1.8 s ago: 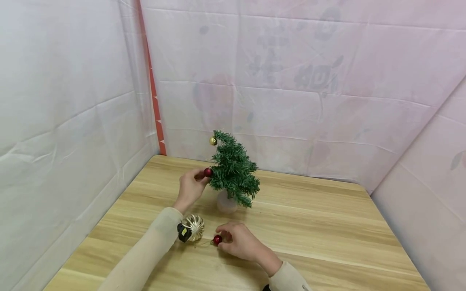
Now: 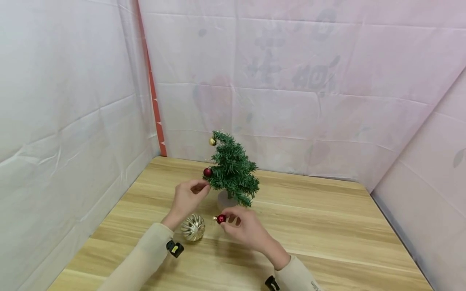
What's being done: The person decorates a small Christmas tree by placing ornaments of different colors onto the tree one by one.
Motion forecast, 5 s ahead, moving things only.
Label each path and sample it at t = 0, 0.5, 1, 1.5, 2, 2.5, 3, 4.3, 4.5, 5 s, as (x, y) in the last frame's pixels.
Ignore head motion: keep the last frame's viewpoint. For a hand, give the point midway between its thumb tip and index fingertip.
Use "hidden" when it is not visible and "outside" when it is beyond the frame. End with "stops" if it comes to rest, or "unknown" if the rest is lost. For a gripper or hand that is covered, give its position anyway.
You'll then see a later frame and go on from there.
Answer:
small red ball ornament: (221, 219) (229, 202) (235, 193) (238, 187) (238, 185) (239, 185) (240, 188) (239, 194) stops
left hand: (213, 187) (217, 194) (224, 192) (231, 195) (234, 195) (237, 195) (233, 188) (238, 183) stops
right hand: (224, 224) (232, 207) (238, 197) (242, 190) (242, 188) (244, 188) (245, 191) (243, 197) stops

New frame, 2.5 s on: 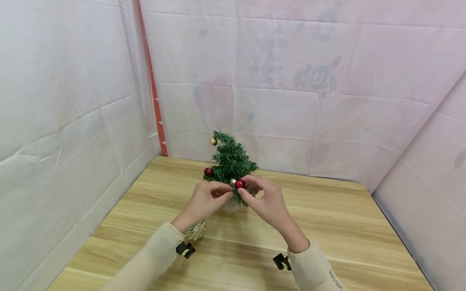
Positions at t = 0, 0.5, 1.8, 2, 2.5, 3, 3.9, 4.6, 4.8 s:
small red ball ornament: (240, 185) (241, 188) (240, 194) (240, 194) (238, 195) (238, 203) (236, 201) (243, 192) (245, 190)
left hand: (237, 194) (233, 188) (239, 183) (239, 184) (239, 185) (239, 186) (240, 184) (247, 173) (249, 171)
right hand: (245, 188) (245, 191) (243, 197) (243, 197) (242, 196) (243, 192) (242, 187) (250, 178) (252, 175)

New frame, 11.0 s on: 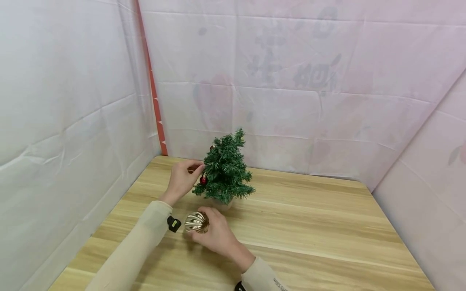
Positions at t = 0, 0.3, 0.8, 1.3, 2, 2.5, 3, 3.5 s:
large ribbed gold ornament: hidden (199, 220) (210, 209) (225, 194) (236, 182) stops

